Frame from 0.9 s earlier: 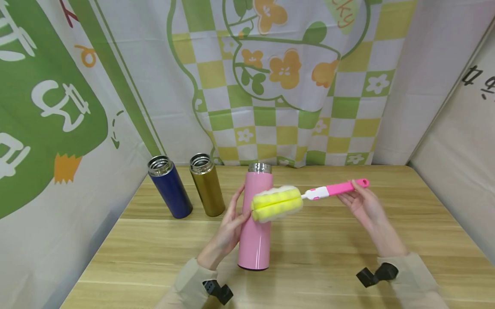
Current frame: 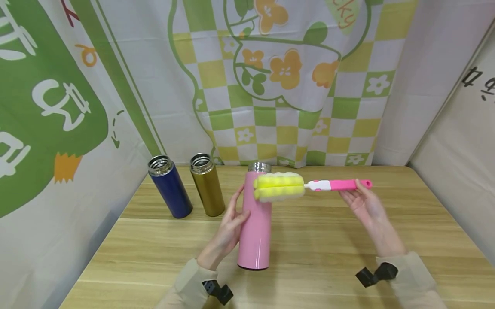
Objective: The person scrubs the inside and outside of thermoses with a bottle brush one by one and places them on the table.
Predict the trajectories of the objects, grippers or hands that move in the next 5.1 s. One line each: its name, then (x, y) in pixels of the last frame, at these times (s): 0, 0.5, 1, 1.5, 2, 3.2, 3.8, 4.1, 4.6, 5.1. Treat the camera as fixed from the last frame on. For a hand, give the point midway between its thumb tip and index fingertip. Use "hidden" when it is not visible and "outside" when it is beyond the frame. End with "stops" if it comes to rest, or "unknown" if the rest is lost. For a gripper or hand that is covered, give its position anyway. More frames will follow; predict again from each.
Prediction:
pink thermos: (256, 217) (254, 212) (252, 209) (250, 207) (249, 209) (254, 217) (255, 220) (254, 221) (253, 217) (249, 212)
yellow sponge bottle brush with pink handle: (312, 185) (309, 199) (306, 214) (308, 225) (322, 218) (329, 197) (330, 174) (331, 170) (327, 178) (322, 191)
left hand: (241, 197) (238, 192) (235, 190) (234, 189) (236, 194) (240, 199) (241, 202) (241, 202) (238, 199) (234, 195)
right hand: (344, 180) (340, 187) (337, 193) (337, 195) (350, 186) (362, 175) (367, 162) (367, 159) (362, 165) (354, 172)

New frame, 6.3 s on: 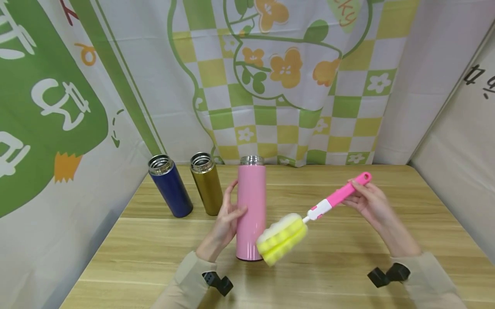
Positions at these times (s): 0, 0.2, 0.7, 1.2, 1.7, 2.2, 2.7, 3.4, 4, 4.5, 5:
pink thermos: (251, 209) (252, 211) (253, 215) (253, 219) (253, 217) (252, 213) (250, 211) stops
yellow sponge bottle brush with pink handle: (314, 213) (314, 207) (319, 185) (322, 172) (320, 179) (317, 191) (315, 206) (322, 222) (327, 215) (330, 211) (330, 205)
right hand: (341, 183) (342, 179) (351, 167) (357, 161) (354, 166) (348, 175) (344, 183) (346, 188) (354, 187) (359, 185) (362, 183)

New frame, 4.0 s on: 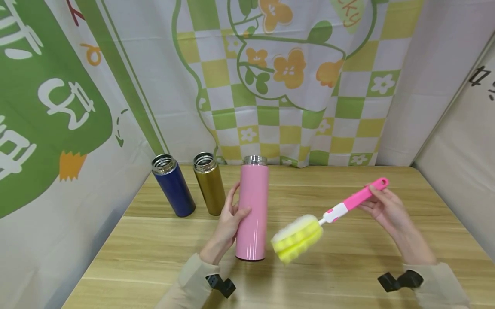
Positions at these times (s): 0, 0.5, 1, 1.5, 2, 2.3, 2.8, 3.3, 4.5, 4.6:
yellow sponge bottle brush with pink handle: (329, 215) (333, 212) (332, 206) (331, 183) (327, 171) (324, 172) (321, 182) (316, 202) (316, 208) (318, 203)
right hand: (358, 188) (362, 186) (365, 184) (364, 171) (361, 165) (358, 165) (352, 172) (346, 183) (343, 180) (346, 177)

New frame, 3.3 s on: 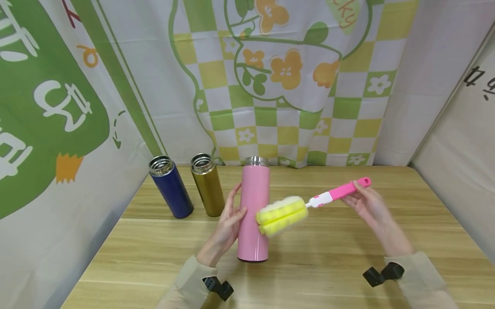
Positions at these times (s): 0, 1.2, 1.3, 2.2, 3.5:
yellow sponge bottle brush with pink handle: (314, 203) (314, 209) (315, 204) (326, 170) (316, 202)
right hand: (343, 183) (341, 181) (343, 177) (360, 158) (346, 180)

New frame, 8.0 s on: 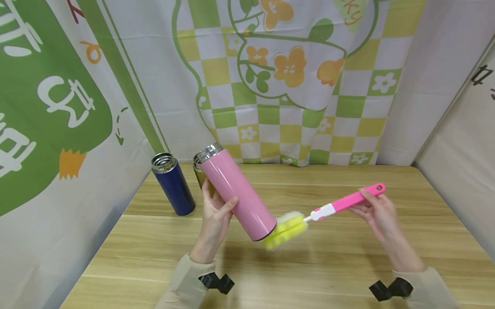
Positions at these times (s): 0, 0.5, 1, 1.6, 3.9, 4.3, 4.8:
pink thermos: (237, 193) (233, 192) (234, 191) (235, 191) (261, 180) stops
yellow sponge bottle brush with pink handle: (321, 213) (329, 211) (318, 219) (311, 217) (363, 213) (363, 213) (359, 214)
left hand: (217, 184) (214, 185) (215, 183) (215, 183) (252, 175) stops
right hand: (352, 190) (360, 191) (350, 194) (342, 195) (395, 207) (395, 208) (388, 208)

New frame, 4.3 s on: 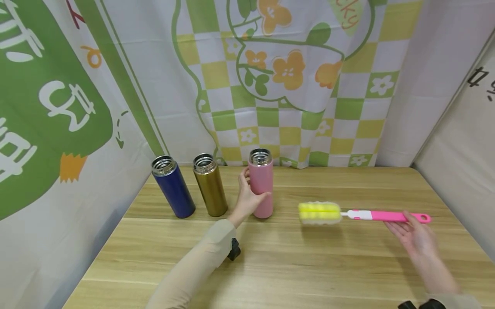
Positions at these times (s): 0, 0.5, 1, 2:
yellow sponge bottle brush with pink handle: (362, 215) (358, 215) (348, 214) (343, 218)
right hand: (394, 209) (387, 209) (375, 207) (367, 210)

